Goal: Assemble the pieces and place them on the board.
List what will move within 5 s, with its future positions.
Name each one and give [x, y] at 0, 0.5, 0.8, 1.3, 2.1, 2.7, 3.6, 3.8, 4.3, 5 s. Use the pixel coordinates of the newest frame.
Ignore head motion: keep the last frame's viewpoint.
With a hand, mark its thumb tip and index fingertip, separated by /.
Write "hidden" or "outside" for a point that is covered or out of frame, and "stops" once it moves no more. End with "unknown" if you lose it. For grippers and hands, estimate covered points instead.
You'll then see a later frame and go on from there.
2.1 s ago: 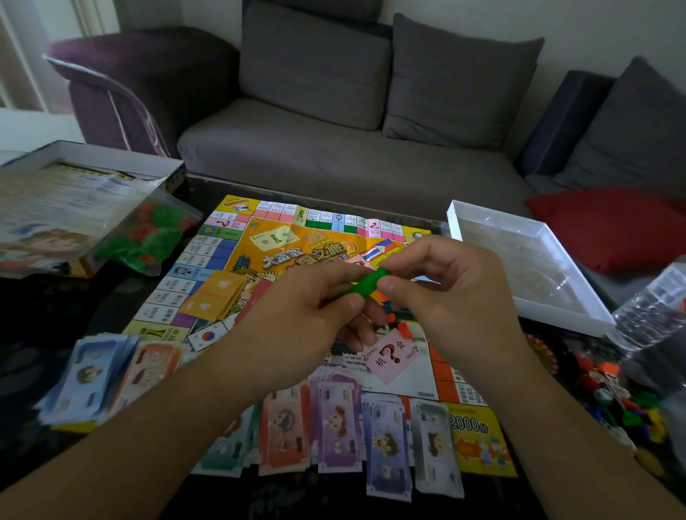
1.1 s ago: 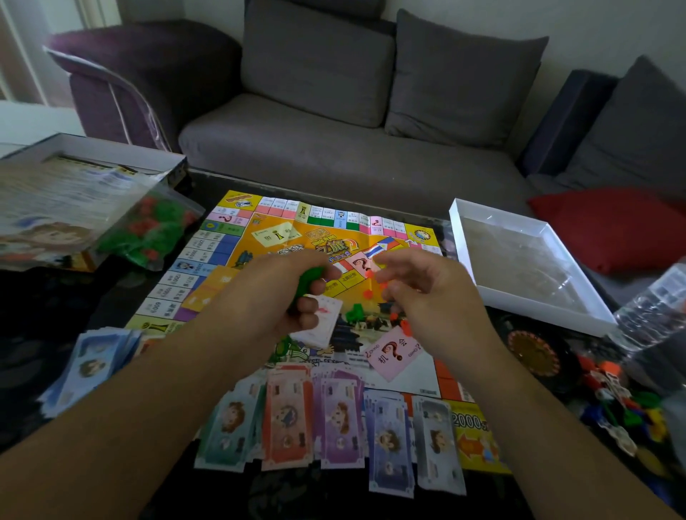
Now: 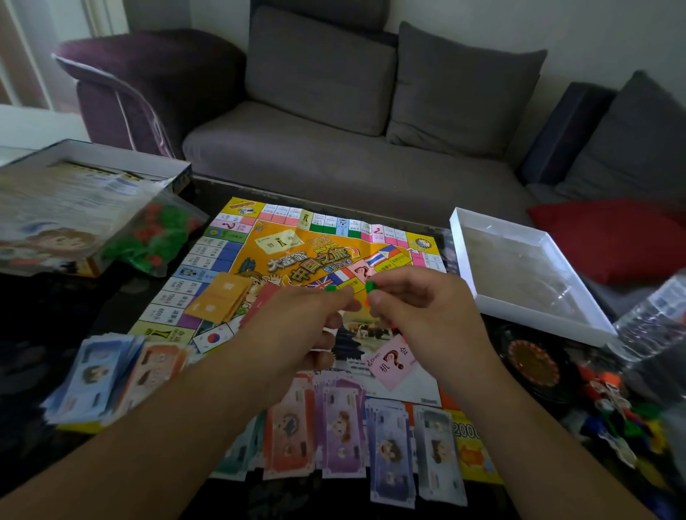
stack of green plastic pieces: [329, 291] [344, 310] [350, 313] [347, 314] [350, 308] [342, 301] [331, 292] [332, 293] [330, 291] [356, 295]
left hand: [352, 287]/[361, 311] [352, 302]/[368, 317] [359, 309]/[370, 322] [358, 308]/[370, 323] [354, 306]/[363, 329] [352, 289]/[355, 330] [346, 275]/[358, 302] [347, 282]/[349, 293] [344, 279]/[339, 298] [364, 277]/[368, 306]
right hand: [375, 294]/[370, 281] [368, 299]/[380, 286] [373, 301]/[372, 291] [374, 303]/[374, 293] [371, 305]/[370, 302] [362, 308]/[365, 305] [374, 290]/[370, 285] [373, 290]/[369, 286] [381, 284]/[372, 275] [382, 290]/[384, 274]

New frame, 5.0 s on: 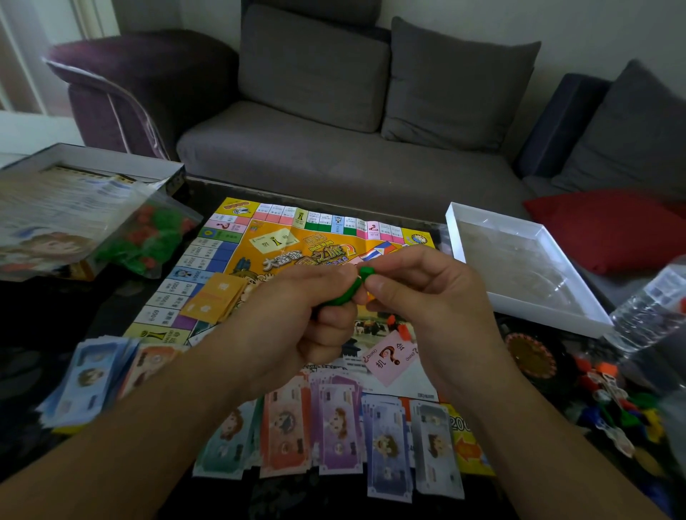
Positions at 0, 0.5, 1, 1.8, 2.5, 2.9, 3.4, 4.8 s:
stack of green plastic pieces: [346, 292] [348, 304] [341, 298] [329, 273] [322, 293] [319, 304] [343, 316] [372, 289]
small green plastic piece: hidden hidden hidden hidden [289, 349] [367, 287] [368, 298] hidden
left hand: [354, 273]/[358, 301] [359, 281]/[362, 319] [352, 275]/[361, 313] [340, 250]/[352, 275] [290, 248]/[296, 270] [333, 294]/[344, 317] [358, 308]/[356, 330] [357, 260]/[378, 303]
right hand: [373, 286]/[374, 270] [365, 292]/[365, 279] [364, 290]/[363, 280] [367, 283]/[361, 234] [289, 351]/[284, 350] [361, 302]/[367, 284] [361, 319]/[371, 293] [368, 282]/[363, 286]

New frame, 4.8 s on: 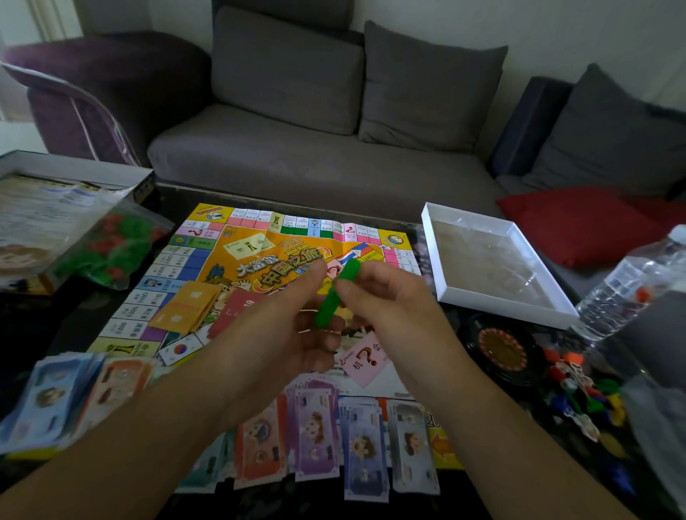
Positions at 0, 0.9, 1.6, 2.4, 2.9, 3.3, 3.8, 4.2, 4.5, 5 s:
stack of green plastic pieces: [337, 294] [429, 317] [425, 326] stops
stack of red plastic pieces: hidden hidden hidden [326, 308] [331, 304] [329, 313] [315, 294] [324, 296] [324, 306] [326, 309]
left hand: [326, 264]/[350, 306] [329, 328]/[336, 339] [321, 322]/[326, 334] [311, 303]/[334, 314] [315, 296]/[330, 311] [319, 311]/[326, 325] [306, 290]/[323, 304] [317, 294]/[332, 310] [317, 300]/[333, 316] [330, 316]/[340, 331]
right hand: [339, 286]/[334, 290] [429, 304]/[437, 312] [363, 315]/[363, 316] [326, 313]/[319, 292] [320, 309]/[320, 300] [317, 318]/[320, 301] [338, 294]/[323, 278] [338, 297]/[318, 268] [329, 311]/[310, 276] [326, 327]/[319, 313]

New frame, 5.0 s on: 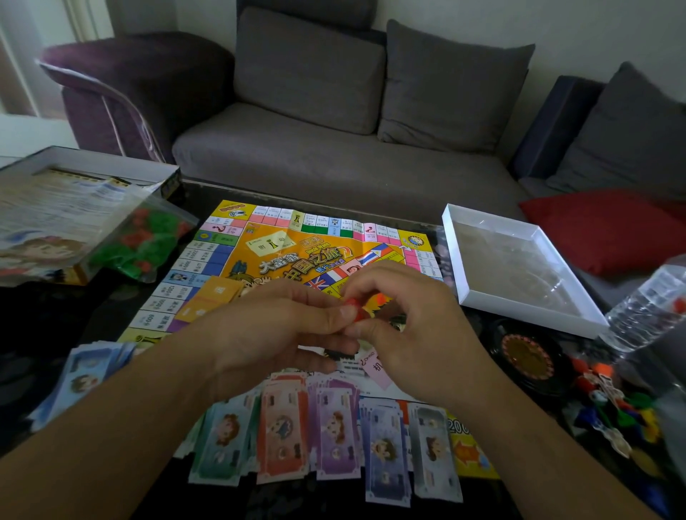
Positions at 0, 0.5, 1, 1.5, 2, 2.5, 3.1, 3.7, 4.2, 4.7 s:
stack of red plastic pieces: [353, 309] hidden hidden hidden hidden [342, 294] [332, 285] [336, 296] [316, 301] [313, 305]
left hand: [358, 316]/[366, 331] [350, 307]/[355, 316] [328, 283]/[336, 304] [332, 296]/[335, 305] [325, 290]/[333, 298] [340, 290]/[354, 300] [327, 278]/[346, 288] [338, 282]/[355, 299] [321, 283]/[330, 290] [322, 284]/[329, 290]
right hand: [352, 326]/[346, 312] [351, 321]/[332, 283] [390, 301]/[395, 297] [384, 304]/[373, 302] [386, 285]/[371, 280] [352, 278]/[335, 284] [323, 310]/[321, 280] [331, 307]/[323, 295] [383, 324]/[374, 312] [356, 328]/[349, 324]

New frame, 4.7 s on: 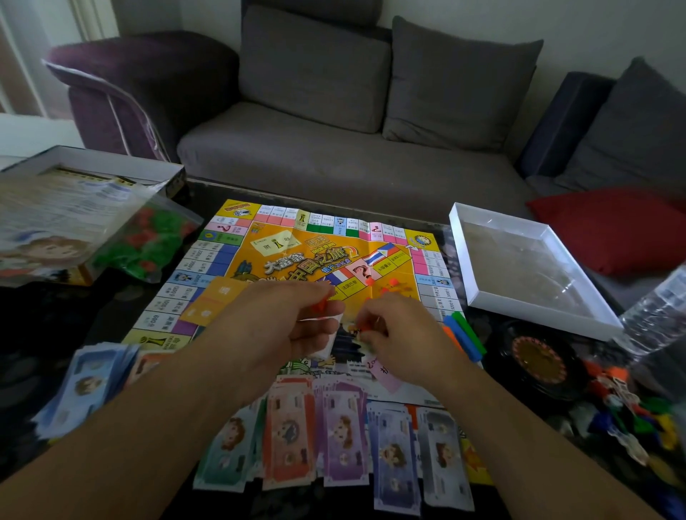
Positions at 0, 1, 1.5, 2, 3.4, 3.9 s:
stack of red plastic pieces: [319, 307] [356, 289] [356, 298] [364, 291] [353, 290] hidden
small red plastic piece: hidden [371, 275] [365, 291] [368, 282] [384, 256] hidden
left hand: [329, 285]/[336, 292] [356, 289]/[364, 299] [359, 298]/[352, 301] [370, 285]/[370, 291] [363, 288]/[391, 291] [372, 275]/[383, 292]
right hand: [363, 330]/[356, 325] [382, 270]/[364, 271] [369, 285]/[346, 286] [373, 281]/[353, 286] [395, 255]/[372, 254] [368, 271]/[352, 271]

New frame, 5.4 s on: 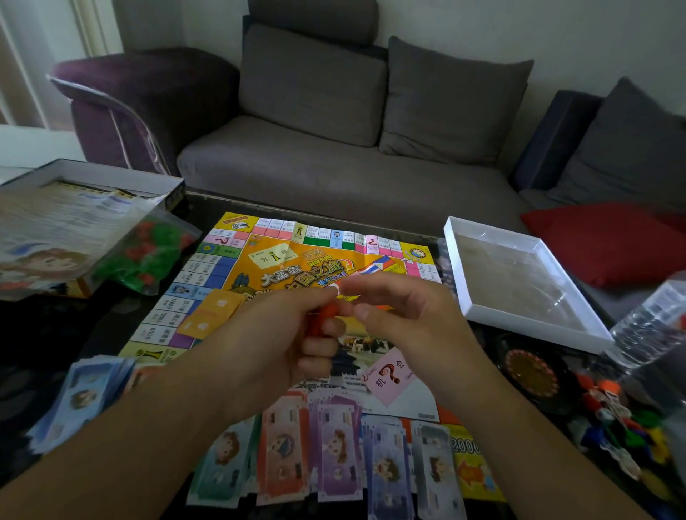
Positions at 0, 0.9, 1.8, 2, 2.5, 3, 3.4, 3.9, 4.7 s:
stack of red plastic pieces: [324, 315] [309, 319] hidden hidden hidden [323, 322] [328, 316] [325, 326] [337, 329]
small red plastic piece: hidden [393, 313] [354, 307] [351, 302] [357, 310] [343, 310] [343, 305] [330, 324] [362, 313]
left hand: [341, 298]/[354, 316] [322, 314]/[336, 313] [341, 307]/[346, 320] [340, 302]/[345, 313] [354, 308]/[347, 320] [343, 301]/[343, 309] [343, 293]/[340, 305] [327, 312]/[330, 331] [358, 319]/[363, 319]
right hand: [362, 308]/[350, 284] [379, 319]/[373, 323] [345, 315]/[349, 301] [357, 309]/[350, 294] [370, 305]/[355, 300] [352, 310]/[344, 295] [353, 317]/[336, 291] [337, 328]/[313, 330] [359, 326]/[360, 314]

